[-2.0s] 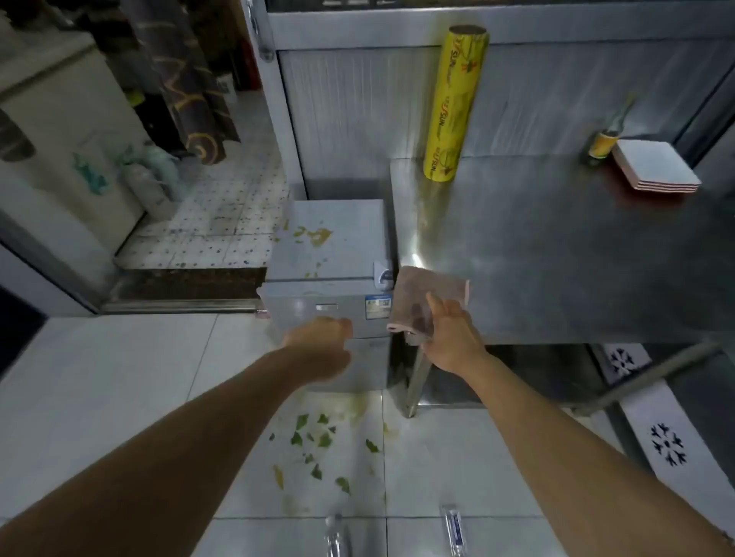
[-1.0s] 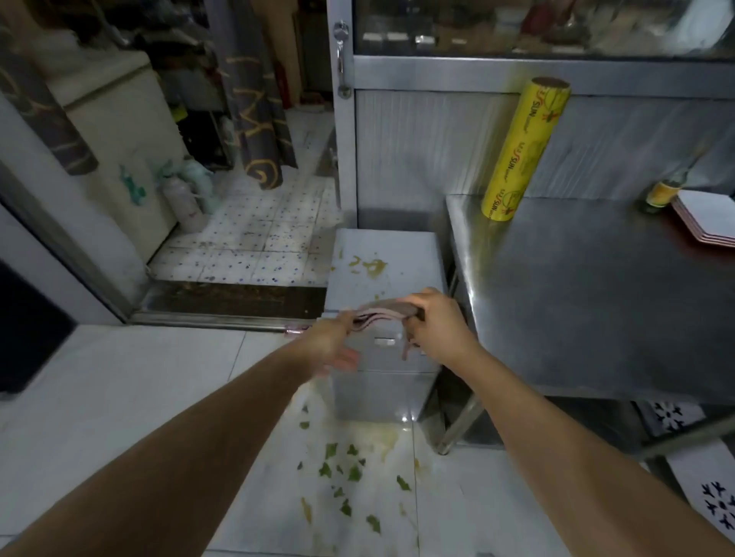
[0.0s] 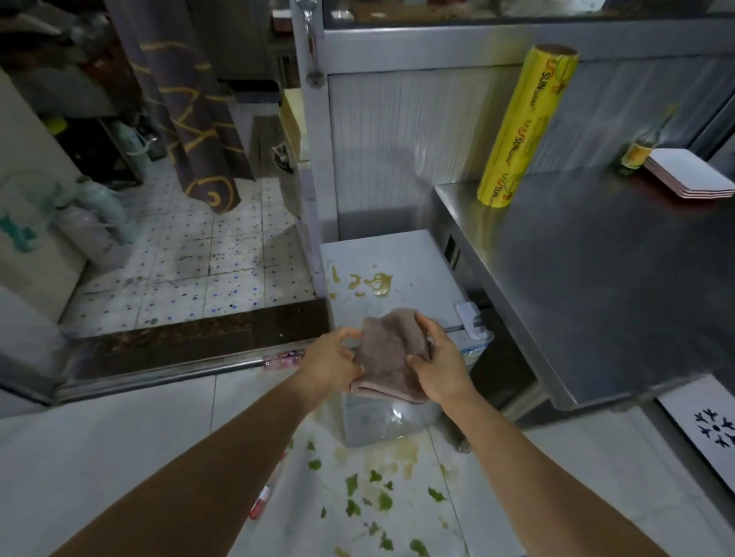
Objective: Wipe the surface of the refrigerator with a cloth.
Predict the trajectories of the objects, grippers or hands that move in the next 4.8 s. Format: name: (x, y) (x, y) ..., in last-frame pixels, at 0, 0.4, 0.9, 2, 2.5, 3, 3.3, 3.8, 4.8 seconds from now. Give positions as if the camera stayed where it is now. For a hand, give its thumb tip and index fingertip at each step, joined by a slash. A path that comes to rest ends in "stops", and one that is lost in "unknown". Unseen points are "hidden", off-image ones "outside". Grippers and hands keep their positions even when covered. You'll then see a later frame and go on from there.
pinkish-brown cloth: (390, 354) (427, 309) (433, 316) (426, 255) (418, 246) (408, 245) (399, 256) (388, 246) (351, 256)
left hand: (363, 371)/(367, 338) (404, 322)/(411, 301) (386, 292)/(398, 278) (381, 249)/(391, 238) (381, 250)/(391, 240) (349, 253)/(356, 239) (350, 252)/(356, 238) (347, 255)/(354, 238) (315, 258)/(320, 242)
right hand: (407, 354)/(412, 313) (449, 308)/(452, 283) (409, 312)/(425, 302) (419, 248)/(430, 235) (411, 244)/(415, 230) (391, 248)/(395, 233) (386, 262)/(388, 244) (371, 248)/(372, 233) (330, 259)/(334, 242)

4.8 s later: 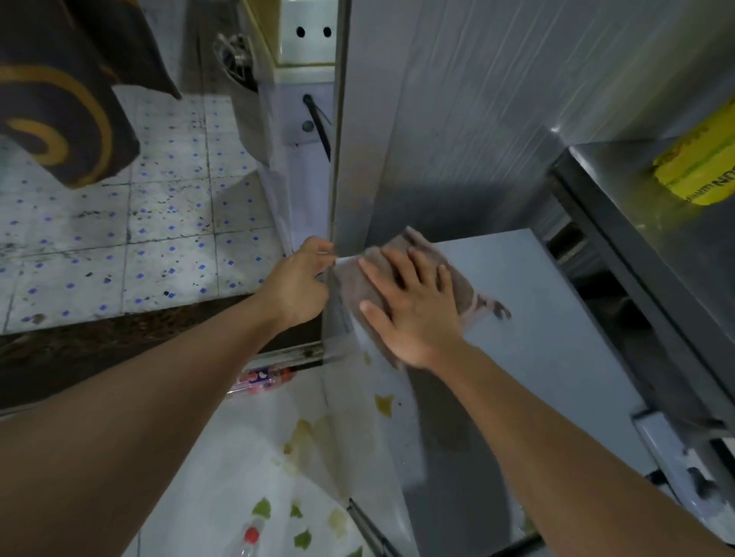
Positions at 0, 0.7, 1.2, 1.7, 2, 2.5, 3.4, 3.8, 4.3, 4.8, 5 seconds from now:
pinkish-brown cloth: (407, 289) (379, 281) (426, 391) (566, 361) (502, 433) (636, 431) (688, 504) (645, 441) (617, 464) (510, 536) (554, 477)
left hand: (324, 286)/(333, 247) (291, 315)/(299, 266) (344, 324)/(365, 287) (377, 350)/(386, 313) (414, 370)/(430, 339) (440, 383)/(446, 343) (437, 451)/(465, 413) (408, 459)/(450, 417) (396, 451)/(429, 423) (364, 436)/(399, 405) (356, 425)/(394, 388)
right hand: (363, 297)/(366, 253) (331, 305)/(330, 251) (383, 417)/(380, 352) (514, 346)/(537, 305) (458, 457)/(458, 388) (608, 422)/(618, 374) (670, 549)/(649, 471) (608, 451)/(603, 391) (576, 462)/(587, 396) outside/(471, 473) (494, 464)/(518, 401)

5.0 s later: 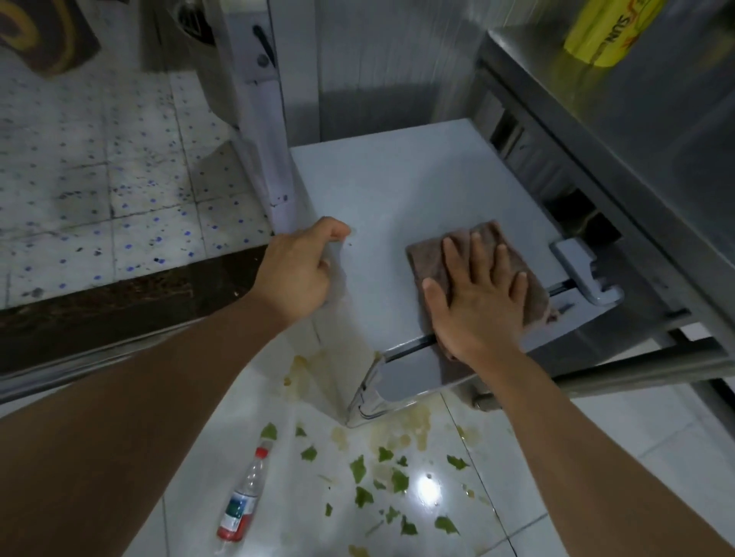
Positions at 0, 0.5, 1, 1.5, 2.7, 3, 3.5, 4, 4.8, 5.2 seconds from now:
pinkish-brown cloth: (478, 281) (378, 231) (410, 331) (508, 237) (474, 345) (412, 360) (555, 320) (580, 321) (560, 349) (492, 368)
left hand: (312, 256)/(342, 227) (290, 244)/(312, 193) (324, 272)/(348, 237) (355, 283)/(362, 248) (345, 366)/(367, 322) (327, 395)/(345, 340) (422, 363)/(433, 359) (414, 379)/(433, 370) (418, 384)/(430, 377) (401, 408)/(421, 387)
right hand: (429, 275)/(449, 234) (324, 253)/(337, 198) (369, 362)/(372, 307) (473, 235)/(486, 201) (449, 373)/(444, 326) (379, 396)/(377, 350) (548, 332)/(547, 287) (564, 329)/(603, 293) (539, 349)/(592, 317) (452, 370)/(495, 353)

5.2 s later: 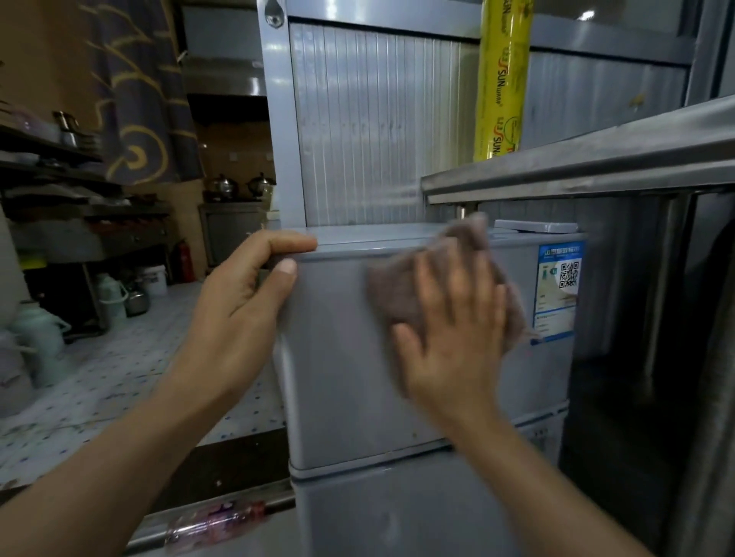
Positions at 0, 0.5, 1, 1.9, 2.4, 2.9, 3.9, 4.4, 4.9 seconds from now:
pinkish-brown cloth: (442, 293) (404, 302) (354, 275) (347, 361) (518, 340) (527, 354) (493, 412) (545, 407) (403, 472)
left hand: (286, 258)/(318, 244) (271, 265)/(306, 241) (244, 252)/(262, 215) (237, 329)/(249, 309) (307, 345)/(290, 331) (312, 344)/(293, 331) (299, 411)/(288, 408) (304, 415)/(292, 413) (294, 458)/(293, 466)
right hand: (397, 318)/(427, 250) (344, 328)/(377, 256) (289, 307)/(297, 237) (292, 411)/(291, 344) (478, 343)/(516, 291) (488, 346)/(534, 305) (453, 404)/(504, 375) (543, 399)/(582, 377) (329, 478)/(387, 431)

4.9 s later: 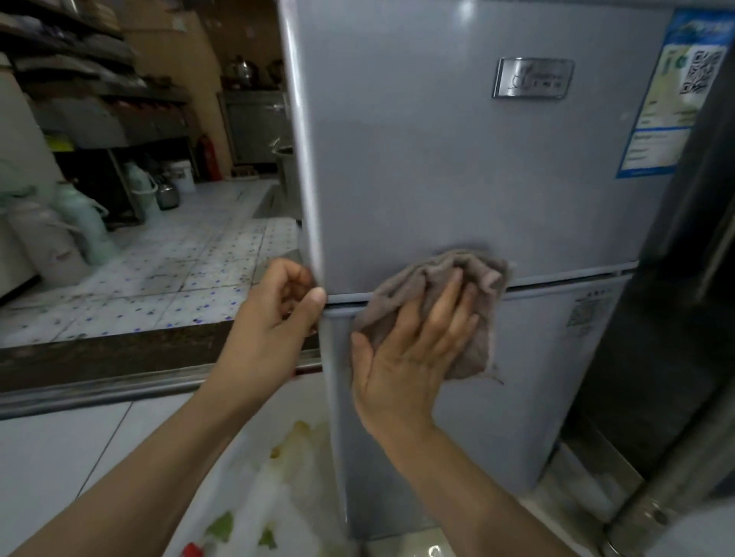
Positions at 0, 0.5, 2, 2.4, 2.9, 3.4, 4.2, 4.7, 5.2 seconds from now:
pinkish-brown cloth: (436, 312) (410, 312) (579, 335) (590, 298) (564, 359) (496, 410) (424, 334) (371, 325) (363, 419)
left hand: (320, 288)/(319, 292) (292, 291)/(316, 290) (332, 298)/(307, 280) (339, 353)/(322, 349) (342, 352)/(326, 352) (343, 352)/(327, 352) (312, 385)/(334, 378) (279, 369)/(301, 371) (275, 379)/(292, 373)
right hand: (357, 313)/(422, 272) (358, 326)/(373, 275) (563, 328)/(606, 305) (595, 291)/(650, 273) (548, 347)/(600, 336) (453, 409)/(492, 373) (371, 365)/(367, 319) (336, 354)/(315, 323) (346, 432)/(318, 411)

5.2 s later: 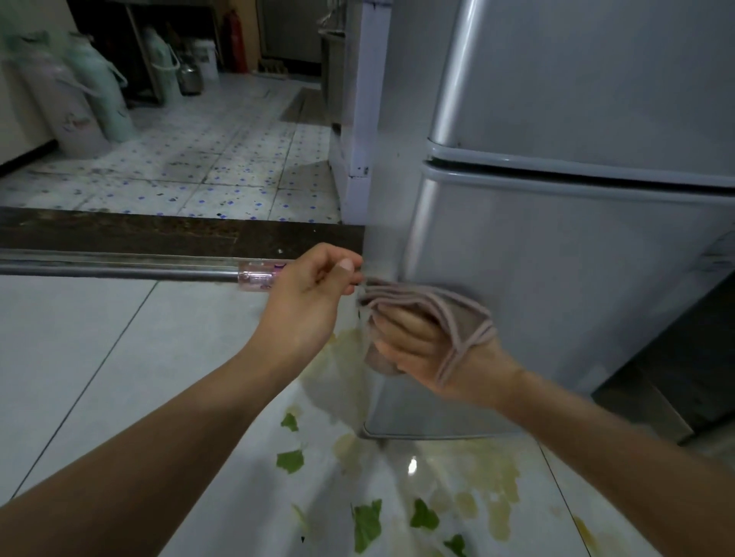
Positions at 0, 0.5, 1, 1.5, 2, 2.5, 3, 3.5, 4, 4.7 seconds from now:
pinkish-brown cloth: (427, 322) (478, 368) (527, 341) (538, 350) (503, 411) (530, 441) (625, 441) (641, 310) (626, 352) (592, 378)
left hand: (345, 258)/(362, 257) (404, 287)/(393, 295) (414, 296)/(403, 298) (421, 321)/(385, 305) (500, 355)/(515, 344) (496, 357)/(476, 313) (561, 384)/(567, 336) (433, 283)/(388, 251) (432, 281)/(394, 266) (436, 284)/(415, 271)
right hand: (405, 332)/(378, 306) (464, 391)/(438, 382) (508, 349)/(484, 334) (562, 383)/(537, 332) (524, 459)/(553, 340) (596, 467)/(580, 364) (636, 435)/(671, 460) (610, 315)/(651, 308) (626, 356)/(647, 348) (615, 376)/(621, 373)

